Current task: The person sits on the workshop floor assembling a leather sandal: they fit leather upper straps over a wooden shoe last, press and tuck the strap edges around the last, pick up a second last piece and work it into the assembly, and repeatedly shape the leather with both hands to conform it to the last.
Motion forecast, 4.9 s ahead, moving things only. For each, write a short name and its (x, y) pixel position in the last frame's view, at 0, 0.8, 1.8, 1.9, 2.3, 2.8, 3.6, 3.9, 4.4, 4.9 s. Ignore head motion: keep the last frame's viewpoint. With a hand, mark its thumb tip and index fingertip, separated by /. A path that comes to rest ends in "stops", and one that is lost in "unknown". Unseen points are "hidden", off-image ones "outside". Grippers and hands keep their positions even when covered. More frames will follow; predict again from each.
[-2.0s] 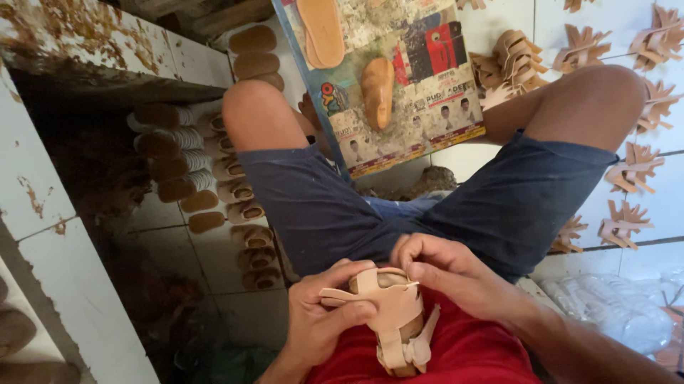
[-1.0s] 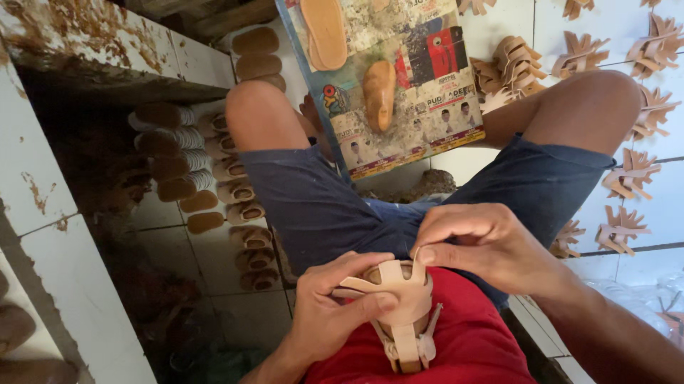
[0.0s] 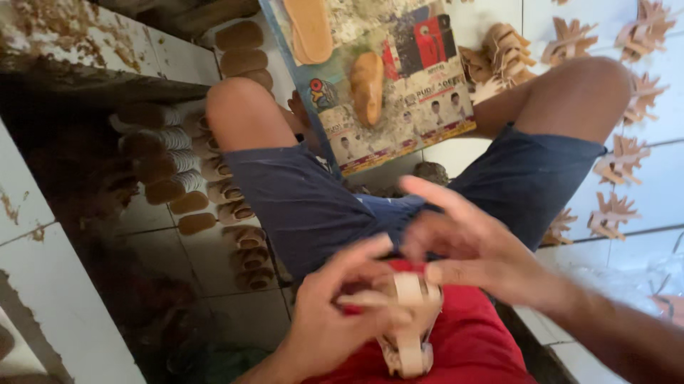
beige leather sandal on wooden last: (407, 321) (420, 316) (410, 327) (410, 326) (415, 333) (394, 281) (380, 182) (376, 192) (374, 186) (402, 99)
left hand: (403, 322)/(387, 251) (396, 280)/(404, 261) (386, 284)/(389, 289) (387, 285)/(392, 288) (411, 299)/(432, 245) (397, 277)/(395, 238) (362, 179)/(362, 159) (371, 218)/(358, 166) (396, 222)/(375, 171) (409, 150)/(387, 136)
right hand: (431, 284)/(404, 198) (454, 309)/(426, 264) (433, 328)/(426, 209) (434, 335)/(430, 211) (436, 345)/(436, 217) (401, 261)/(401, 178) (405, 208)/(417, 167) (402, 228)/(420, 190) (407, 219)/(419, 176) (447, 133)/(432, 121)

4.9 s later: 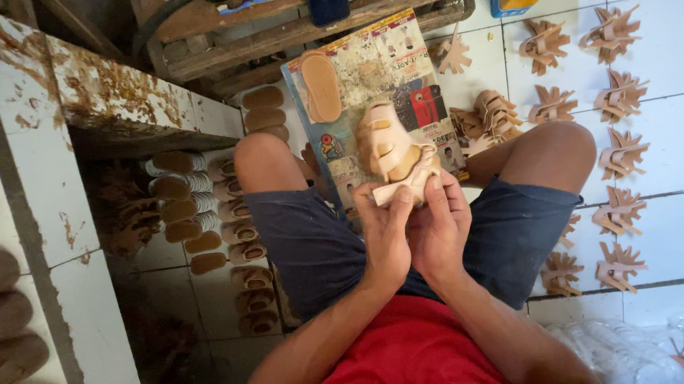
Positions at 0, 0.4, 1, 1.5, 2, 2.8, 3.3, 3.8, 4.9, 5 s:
beige leather sandal on wooden last: (398, 156) (356, 167) (300, 195) (310, 198) (307, 200) (311, 194) (303, 200) (319, 215) (338, 204) (350, 193)
left hand: (404, 198)/(386, 186) (335, 200)/(322, 185) (300, 201)/(290, 194) (302, 202)/(295, 195) (299, 203)/(290, 199) (294, 197)/(290, 190) (299, 203)/(295, 194) (315, 240)/(300, 210) (315, 232)/(304, 230) (320, 218)/(318, 227)
right hand: (437, 184)/(424, 174) (371, 209)/(374, 177) (295, 189)/(297, 180) (298, 173)/(292, 169) (299, 193)/(298, 187) (309, 165)/(295, 153) (298, 196)/(299, 187) (319, 234)/(314, 185) (346, 203)/(319, 167) (338, 180)/(326, 153)

